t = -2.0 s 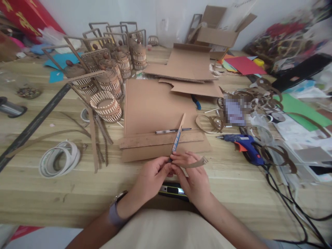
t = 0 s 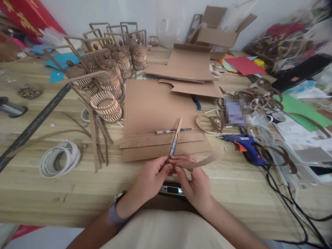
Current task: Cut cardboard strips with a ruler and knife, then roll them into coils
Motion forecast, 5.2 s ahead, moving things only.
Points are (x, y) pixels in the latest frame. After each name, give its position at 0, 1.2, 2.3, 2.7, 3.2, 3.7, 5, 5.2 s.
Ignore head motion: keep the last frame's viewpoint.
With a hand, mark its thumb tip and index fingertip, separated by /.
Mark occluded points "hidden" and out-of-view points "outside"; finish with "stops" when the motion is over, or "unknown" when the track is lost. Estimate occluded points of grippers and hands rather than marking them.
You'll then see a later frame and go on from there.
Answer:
corrugated cardboard strip: (171, 152) (174, 156) (171, 156) (174, 157) (172, 154) (179, 157) (175, 156) (176, 159)
thin brown paper liner strip: (202, 163) (199, 155) (200, 148) (201, 152) (206, 158) (217, 162) (218, 162) (219, 153)
left hand: (174, 163)/(179, 167) (175, 166)/(182, 167) (172, 161)/(176, 168) (176, 165)/(182, 166) (173, 161)/(178, 163) (179, 164)/(182, 172) (177, 162)/(179, 171) (178, 165)/(183, 171)
right hand: (176, 165)/(172, 164) (183, 160)/(180, 158) (174, 164)/(172, 163) (181, 160)/(178, 160) (175, 164)/(173, 163) (187, 163)/(182, 162) (179, 163)/(177, 165) (187, 159)/(182, 159)

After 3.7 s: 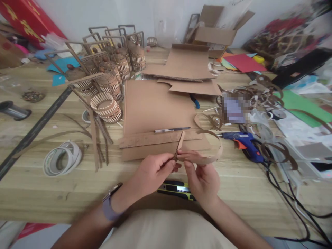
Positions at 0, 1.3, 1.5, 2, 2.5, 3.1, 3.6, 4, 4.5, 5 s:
corrugated cardboard strip: (176, 155) (172, 154) (174, 157) (173, 153) (171, 153) (171, 152) (171, 152) (170, 153) stops
thin brown paper liner strip: (214, 158) (214, 158) (216, 150) (221, 167) (222, 176) (216, 158) (216, 157) (225, 166) (221, 162) (222, 160)
left hand: (176, 161)/(180, 169) (174, 160)/(177, 168) (175, 163)/(181, 169) (176, 160)/(182, 167) (168, 161)/(179, 169) (174, 158)/(181, 161) (171, 158)/(180, 158) (169, 160)/(175, 163) (171, 157)/(177, 160) (171, 160)/(177, 163)
right hand: (185, 160)/(180, 160) (176, 160)/(174, 162) (184, 157)/(180, 156) (178, 163)/(176, 163) (174, 166)/(172, 168) (178, 162)/(172, 159) (175, 162)/(174, 159) (176, 162)/(172, 161) (173, 162)/(172, 160) (179, 161)/(175, 162)

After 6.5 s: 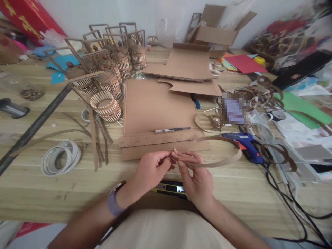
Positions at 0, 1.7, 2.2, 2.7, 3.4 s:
corrugated cardboard strip: (171, 155) (151, 163) (149, 183) (148, 196) (182, 199)
thin brown paper liner strip: (233, 158) (319, 211) outside outside hidden
left hand: (170, 159)/(177, 165) (162, 159)/(164, 160) (164, 165)/(162, 163) (168, 178)/(163, 179) (187, 196)/(181, 209)
right hand: (181, 160)/(174, 155) (249, 180)/(236, 187) unknown

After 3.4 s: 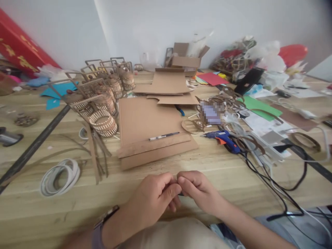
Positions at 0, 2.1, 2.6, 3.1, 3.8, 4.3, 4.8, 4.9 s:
corrugated cardboard strip: (175, 181) (179, 135) (171, 123) (169, 124) stops
straight flat cardboard strip: (93, 154) (93, 154) (89, 134) (56, 124) (179, 133) (182, 137) (180, 127) (181, 127)
long curved cardboard strip: (47, 156) (47, 156) (47, 156) (66, 119) (157, 131) (153, 132) (152, 127) (151, 130)
bunch of ribbed cardboard strips: (102, 149) (102, 149) (99, 140) (65, 126) (167, 135) (163, 137) (156, 126) (155, 128)
left hand: (181, 183)/(178, 197) (134, 146)/(138, 149) (106, 149)/(92, 141) (79, 151)/(69, 135) (162, 152)/(156, 140) (144, 151)/(148, 141) (146, 145)/(147, 136) (146, 146)/(145, 136)

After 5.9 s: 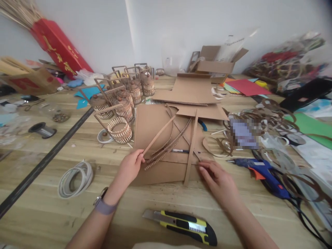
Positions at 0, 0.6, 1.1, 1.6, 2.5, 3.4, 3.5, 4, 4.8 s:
long curved cardboard strip: (157, 136) (163, 135) (137, 137) (130, 199) (144, 205) (143, 201) (142, 202) (140, 203) (135, 205)
left hand: (141, 155)/(146, 154) (152, 154)/(151, 153) (182, 168)/(173, 167) (202, 216)/(203, 226) (186, 180)/(187, 184) (187, 185)/(184, 192) (187, 186)/(185, 190) (183, 186)/(184, 196) (182, 188)/(185, 198)
right hand: (201, 168)/(197, 166) (201, 168)/(197, 167) (193, 182)/(185, 180) (197, 179)/(195, 178) (196, 185)/(190, 183) (192, 187)/(185, 184) (193, 186)/(185, 183) (190, 189)/(186, 186) (189, 189)/(187, 190)

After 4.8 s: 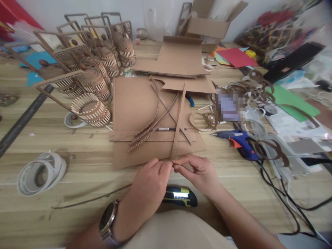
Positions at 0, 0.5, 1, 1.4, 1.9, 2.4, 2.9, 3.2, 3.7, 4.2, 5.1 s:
long curved cardboard strip: (115, 192) (114, 194) (115, 189) (113, 189) (113, 192) (110, 197) (115, 195) stops
left hand: (168, 165)/(170, 174) (167, 166)/(170, 172) (163, 170)/(171, 175) (160, 177)/(172, 182) (163, 177)/(169, 184) (162, 168)/(166, 176) (163, 168)/(167, 178) (163, 169)/(167, 180) (166, 171)/(169, 180) (163, 174)/(172, 181) (165, 172)/(168, 181)
right hand: (175, 165)/(172, 166) (175, 165)/(173, 166) (174, 166)/(177, 167) (172, 174)/(179, 172) (170, 174)/(178, 174) (172, 168)/(167, 165) (175, 165)/(168, 166) (173, 167)/(169, 167) (172, 170)/(174, 172) (171, 175)/(179, 175) (171, 172)/(169, 171)

